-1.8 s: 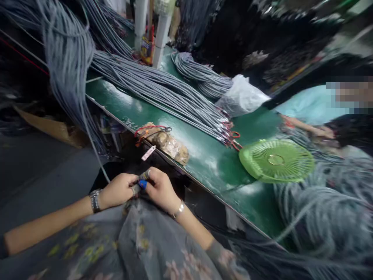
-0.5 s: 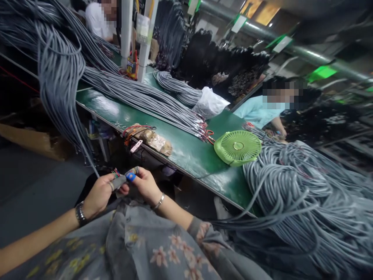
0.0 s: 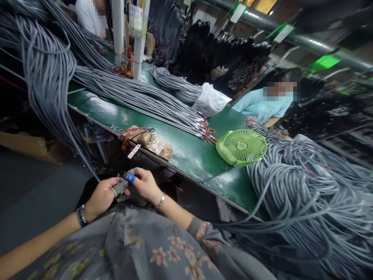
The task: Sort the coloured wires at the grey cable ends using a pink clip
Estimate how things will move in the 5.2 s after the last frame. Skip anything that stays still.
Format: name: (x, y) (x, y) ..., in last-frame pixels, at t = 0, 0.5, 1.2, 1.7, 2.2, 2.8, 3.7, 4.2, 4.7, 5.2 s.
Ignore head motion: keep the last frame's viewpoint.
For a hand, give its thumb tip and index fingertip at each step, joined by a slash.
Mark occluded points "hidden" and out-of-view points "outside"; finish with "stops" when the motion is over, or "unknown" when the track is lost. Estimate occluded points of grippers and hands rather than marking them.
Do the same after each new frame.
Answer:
single grey cable: (93, 173) (97, 167) (97, 166) (97, 166) (95, 163) (90, 151) (93, 155) stops
left hand: (129, 185)/(125, 193) (125, 177)/(124, 185) (127, 177)/(123, 185) (127, 175)/(120, 185) (122, 173)/(120, 178) (130, 163)/(121, 171) (132, 166)/(124, 174) (130, 163)/(124, 170) stops
right hand: (123, 176)/(126, 179) (126, 172)/(132, 175) (124, 168)/(130, 173) (123, 174)/(129, 175) (132, 169)/(134, 172) (133, 140)/(128, 153) (137, 140)/(129, 154) (139, 142)/(131, 154) (138, 140)/(130, 151) (134, 145)/(131, 155)

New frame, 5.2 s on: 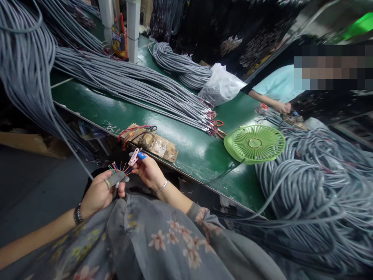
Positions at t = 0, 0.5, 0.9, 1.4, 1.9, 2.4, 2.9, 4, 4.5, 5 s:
single grey cable: (88, 172) (91, 172) (90, 175) (90, 174) (93, 178) (93, 171) stops
left hand: (129, 176)/(123, 179) (132, 173)/(125, 176) (132, 175)/(125, 179) (129, 180)/(124, 192) (134, 188)/(128, 198) (135, 176)/(129, 181) (137, 176)/(130, 180) (130, 176)/(126, 185) (130, 175)/(127, 180) (134, 176)/(129, 181)
right hand: (134, 148)/(132, 158) (138, 146)/(131, 158) (139, 145)/(132, 157) (133, 174)/(130, 176) (123, 178)/(129, 178) (137, 153)/(135, 164) (137, 145)/(129, 155) (123, 172)/(131, 174) (135, 153)/(130, 162) (137, 145)/(132, 157)

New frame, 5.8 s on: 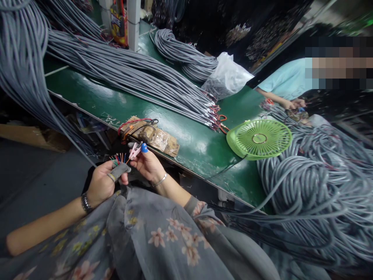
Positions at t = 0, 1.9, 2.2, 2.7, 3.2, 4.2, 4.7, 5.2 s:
single grey cable: (91, 162) hidden (89, 179) (89, 179) (89, 179) (89, 179) hidden hidden
bunch of grey cables: hidden hidden (115, 94) (128, 94) (127, 99) (142, 113) (164, 115) (173, 108)
left hand: (129, 167)/(125, 171) (99, 152)/(102, 152) (108, 119)/(113, 113) (118, 93)/(113, 86) (124, 101)/(117, 92) (136, 121)/(132, 113) (159, 117)/(158, 112) (165, 111)/(168, 104)
right hand: (136, 139)/(131, 150) (177, 115)/(177, 122) (178, 122)/(174, 124) (178, 121)/(173, 123) (179, 119)/(174, 124) (175, 118)/(176, 124) (173, 117)/(172, 120) (175, 114)/(179, 120)

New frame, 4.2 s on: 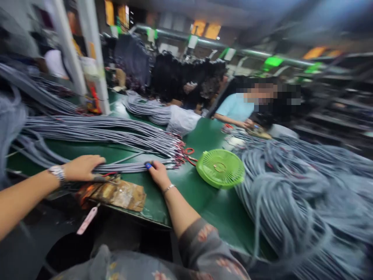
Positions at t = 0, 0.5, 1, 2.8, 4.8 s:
bunch of grey cables: (111, 168) (132, 166) (142, 156) hidden outside
left hand: (106, 177)/(105, 168) (127, 169)/(130, 162) (136, 160)/(140, 152) unknown
right hand: (145, 165)/(147, 170) (145, 163)/(144, 166) (146, 161)/(150, 166) (146, 170)/(147, 170) outside/(47, 254)

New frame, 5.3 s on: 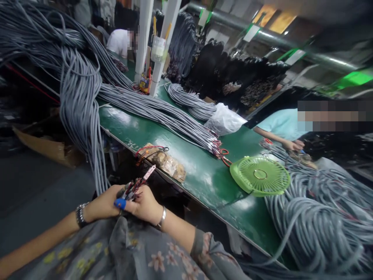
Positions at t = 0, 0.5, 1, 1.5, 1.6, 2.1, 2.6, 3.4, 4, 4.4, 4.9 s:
bunch of grey cables: (101, 179) (105, 178) (109, 177) (108, 177) (108, 177) (109, 172) (112, 176) (111, 173) (115, 166) (115, 164) (116, 162)
right hand: (111, 206)/(118, 207) (141, 194)/(132, 200) (127, 191)/(126, 200) (132, 186)/(138, 185) (129, 185)/(137, 186) (134, 190)/(140, 191) (134, 188)/(139, 188) (146, 175)/(149, 181) (151, 162)/(147, 172) (150, 166)/(144, 175) (150, 157)/(142, 168)

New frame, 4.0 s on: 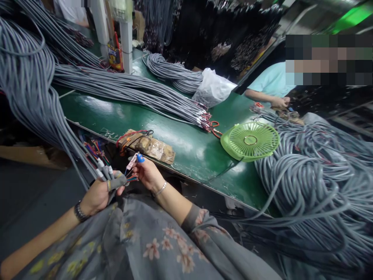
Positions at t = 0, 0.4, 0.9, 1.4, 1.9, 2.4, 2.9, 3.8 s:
bunch of grey cables: (87, 165) (87, 162) (89, 160) (86, 159) (84, 157) (85, 159) (85, 161) (81, 161)
left hand: (131, 178)/(120, 189) (128, 177)/(121, 184) (129, 178)/(123, 182) (128, 180)/(120, 190) (128, 179)/(121, 192) (127, 181)/(121, 195) (125, 177)/(122, 187) (128, 177)/(124, 190)
right hand: (133, 151)/(133, 162) (132, 156)/(130, 166) (132, 146)/(127, 159) (139, 146)/(128, 162) (137, 151)/(129, 163) (139, 148)/(128, 162) (135, 151)/(130, 162) (138, 149)/(128, 162)

